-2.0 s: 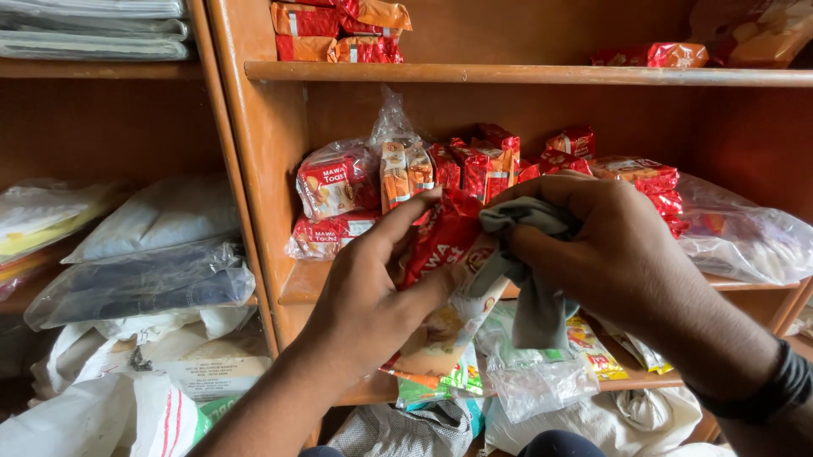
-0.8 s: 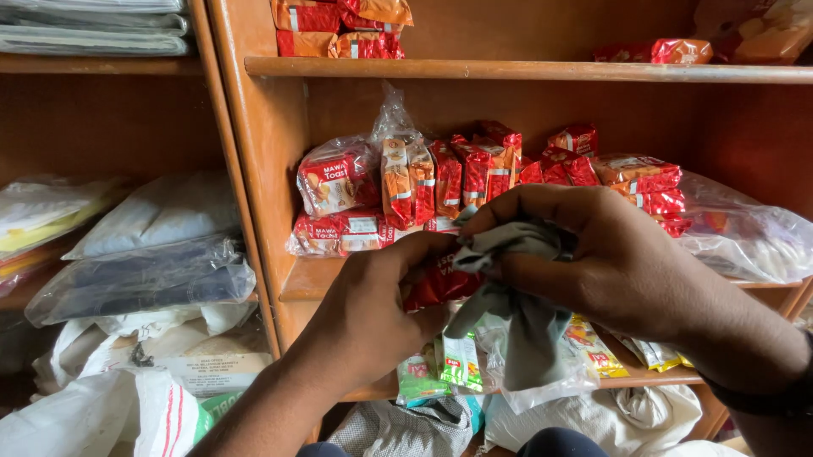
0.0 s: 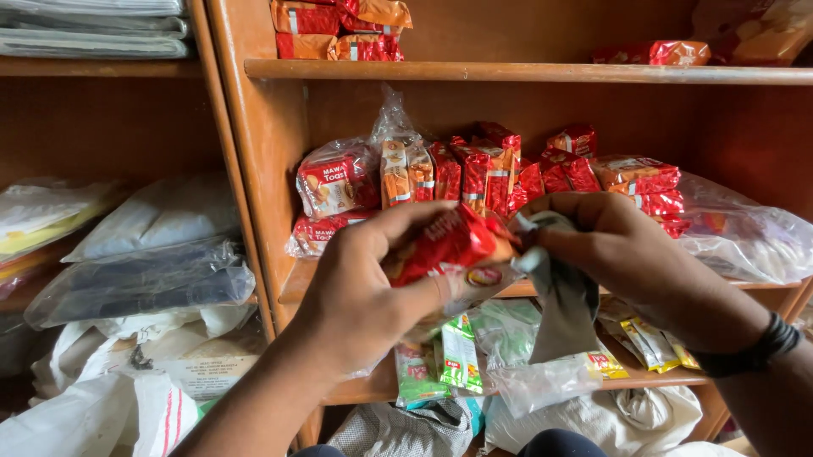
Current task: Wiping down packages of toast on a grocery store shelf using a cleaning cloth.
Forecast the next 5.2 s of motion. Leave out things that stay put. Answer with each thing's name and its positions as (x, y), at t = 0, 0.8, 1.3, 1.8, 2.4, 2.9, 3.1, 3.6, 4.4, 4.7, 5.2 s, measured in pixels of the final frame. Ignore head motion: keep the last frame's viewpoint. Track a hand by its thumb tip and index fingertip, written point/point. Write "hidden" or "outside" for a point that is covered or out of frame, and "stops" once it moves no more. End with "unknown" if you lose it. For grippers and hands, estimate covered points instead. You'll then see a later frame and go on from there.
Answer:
grey cleaning cloth: (560, 289) (513, 276) (484, 290) (500, 269) (472, 308) (495, 299) (512, 324) (504, 257) (503, 288) (579, 299) (598, 313)
red and orange toast packet: (451, 254) (440, 266) (412, 278) (428, 314) (404, 283) (405, 261) (401, 259) (442, 296) (443, 286) (473, 280) (471, 290)
left hand: (460, 286)/(458, 221) (410, 199)/(477, 251) (371, 189)/(427, 225) (438, 219)/(480, 240) (414, 208)/(459, 252) (392, 203)/(438, 216) (381, 198)/(417, 215) (453, 276)/(454, 233) (482, 307)/(473, 258) (472, 323)/(481, 258) (463, 307)/(471, 250)
right hand: (532, 235)/(519, 230) (510, 226)/(476, 211) (474, 266)/(458, 238) (491, 241)/(479, 209) (456, 296)/(434, 251) (472, 270)/(459, 245) (490, 276)/(469, 258) (501, 248)/(487, 215) (486, 252)/(463, 231) (533, 241)/(519, 239) (533, 255)/(531, 258)

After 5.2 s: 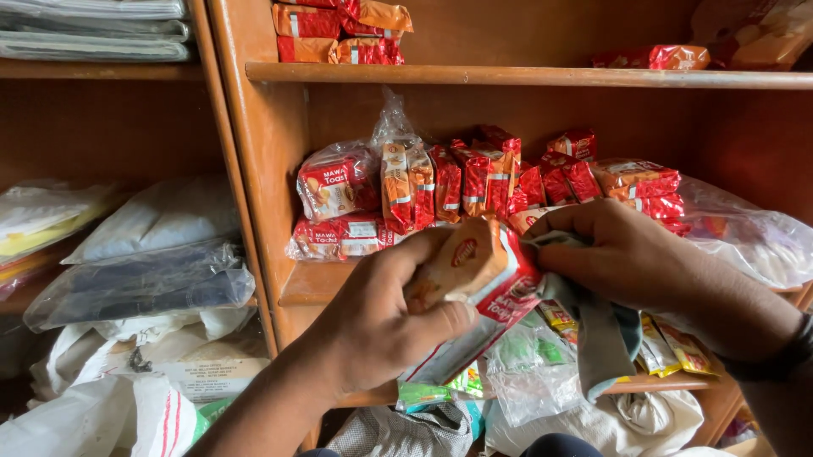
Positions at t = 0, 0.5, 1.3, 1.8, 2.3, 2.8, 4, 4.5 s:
grey cleaning cloth: (597, 317) (487, 322) (458, 354) (524, 253) (541, 260) (475, 315) (557, 217) (557, 216)
red and orange toast packet: (473, 294) (394, 253) (384, 259) (451, 270) (443, 233) (401, 218) outside outside
left hand: (465, 312)/(473, 255) (346, 219)/(396, 226) (349, 215)/(425, 232) (426, 241)/(463, 237) (382, 214)/(429, 213) (361, 207)/(408, 212) outside outside
right hand: (533, 260)/(531, 263) (468, 269)/(449, 246) (442, 323)/(417, 291) (515, 222)/(505, 214) (536, 211)/(509, 195) (469, 259)/(447, 241) (581, 163)/(548, 163) (562, 222)/(546, 183)

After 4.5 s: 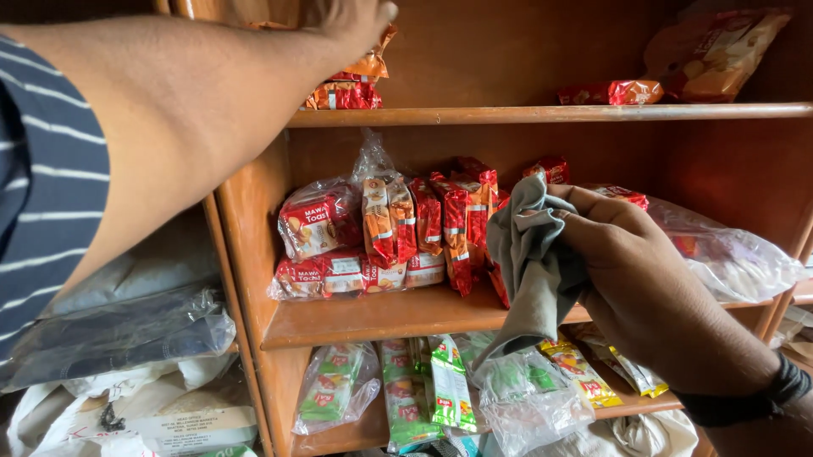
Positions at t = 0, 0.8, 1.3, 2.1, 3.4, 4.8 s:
grey cleaning cloth: (526, 260) (535, 255) (529, 260) (526, 260) (473, 343) (457, 313)
red and orange toast packet: (375, 36) (354, 45) stops
red and orange toast packet: (377, 221) (377, 221) (377, 221) (372, 228) (400, 348) (396, 328)
left hand: (387, 11)/outside (474, 70)/(456, 58) (429, 229)/(427, 173) (383, 225)/(379, 197) (422, 321)/(438, 323) (391, 301)/(459, 312)
right hand: (531, 267)/(514, 228) (545, 203)/(513, 208) (541, 207)/(511, 215) (539, 209)/(512, 215) (456, 295)/(449, 264) (477, 298)/(433, 239)

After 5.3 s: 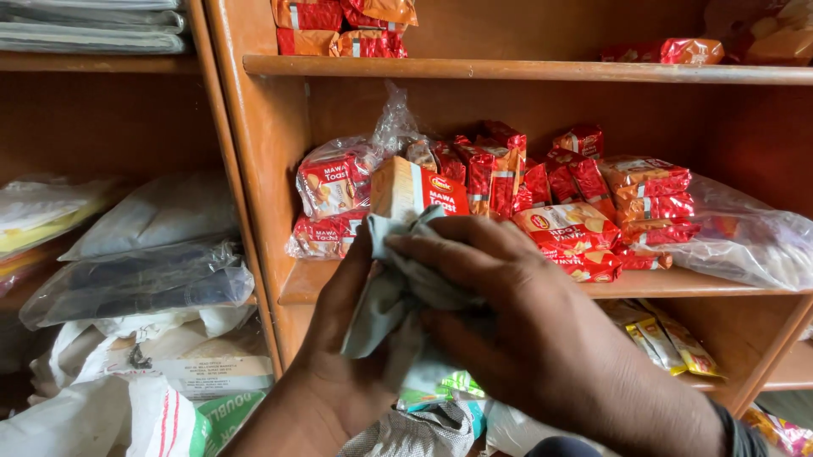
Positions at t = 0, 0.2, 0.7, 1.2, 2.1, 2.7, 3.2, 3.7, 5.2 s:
grey cleaning cloth: (404, 294) (473, 266) (442, 253) (455, 227) (449, 283) (476, 259) (500, 270) (489, 292) (613, 260)
red and orange toast packet: (417, 209) (427, 260) (438, 272) (430, 311) (412, 259) (454, 315) (477, 334) (470, 332) (510, 308)
left hand: (355, 242)/(417, 246) (413, 238)/(476, 248) (454, 299)/(428, 238) (483, 318)/(416, 232) (391, 230)/(437, 247) (424, 228)/(483, 277) (434, 241)/(510, 269) (431, 238)/(491, 261) (544, 334)/(525, 243)
right hand: (435, 323)/(404, 236) (495, 252)/(475, 185) (483, 288)/(440, 246) (482, 252)/(462, 197) (463, 280)/(439, 222) (487, 254)/(474, 202) (494, 247)/(473, 206) (495, 278)/(473, 242) (587, 224)/(555, 208)

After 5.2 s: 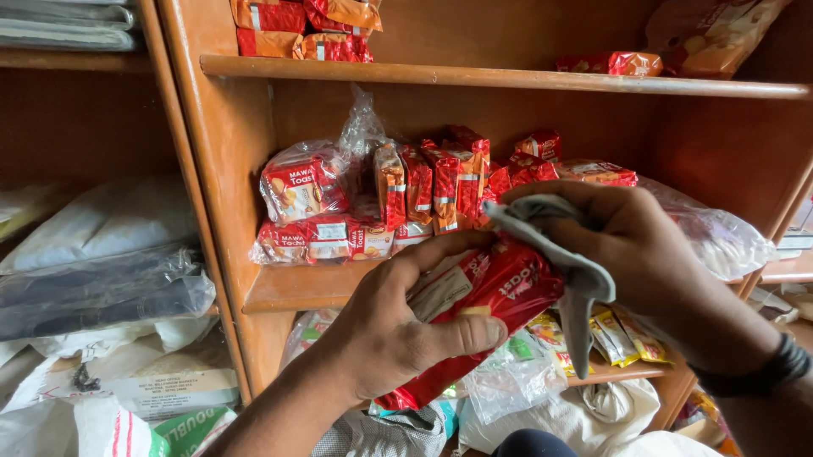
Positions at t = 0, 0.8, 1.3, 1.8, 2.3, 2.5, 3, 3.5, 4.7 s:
grey cleaning cloth: (565, 260) (549, 262) (518, 299) (551, 255) (504, 281) (548, 262) (476, 283) (457, 289) (418, 322)
red and orange toast packet: (470, 311) (466, 315) (415, 303) (475, 299) (428, 271) (462, 287) (405, 268) (414, 302) (348, 252)
left hand: (502, 335)/(484, 246) (496, 337)/(479, 254) (458, 316)/(437, 237) (491, 349)/(465, 242) (446, 326)/(429, 244) (475, 345)/(448, 237) (426, 314)/(402, 238) (388, 237)/(438, 290) (314, 171)/(397, 204)
right hand: (541, 226)/(511, 212) (526, 228)/(497, 212) (521, 238)/(492, 226) (541, 211)/(518, 199) (526, 267)/(478, 238) (519, 223)/(498, 203) (493, 283)/(457, 240) (469, 287)/(434, 248) (444, 320)/(398, 288)

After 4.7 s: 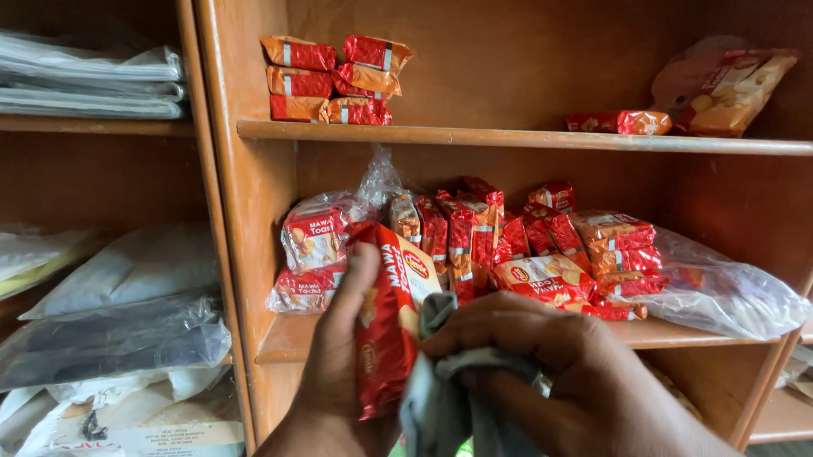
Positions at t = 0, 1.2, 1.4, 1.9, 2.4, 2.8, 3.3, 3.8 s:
grey cleaning cloth: (455, 387) (528, 363) (581, 325) (569, 355) (576, 357) (582, 353) (556, 359) (529, 256)
red and orange toast packet: (391, 317) (443, 336) (472, 353) (406, 120) (344, 18) (336, 20) (306, 23) (306, 23)
left hand: (361, 240)/(433, 268) (415, 286)/(443, 287) (423, 293)/(461, 307) (387, 85)/(405, 98) outside outside/(267, 23) (394, 89)/(355, 28) (494, 212)/(495, 205)
right hand: (480, 386)/(436, 352) (535, 309)/(506, 280) (578, 254)/(556, 238) (580, 252)/(562, 241) (581, 255)/(557, 243) (580, 259)/(553, 253) (560, 294)/(552, 311) (586, 172)/(560, 187)

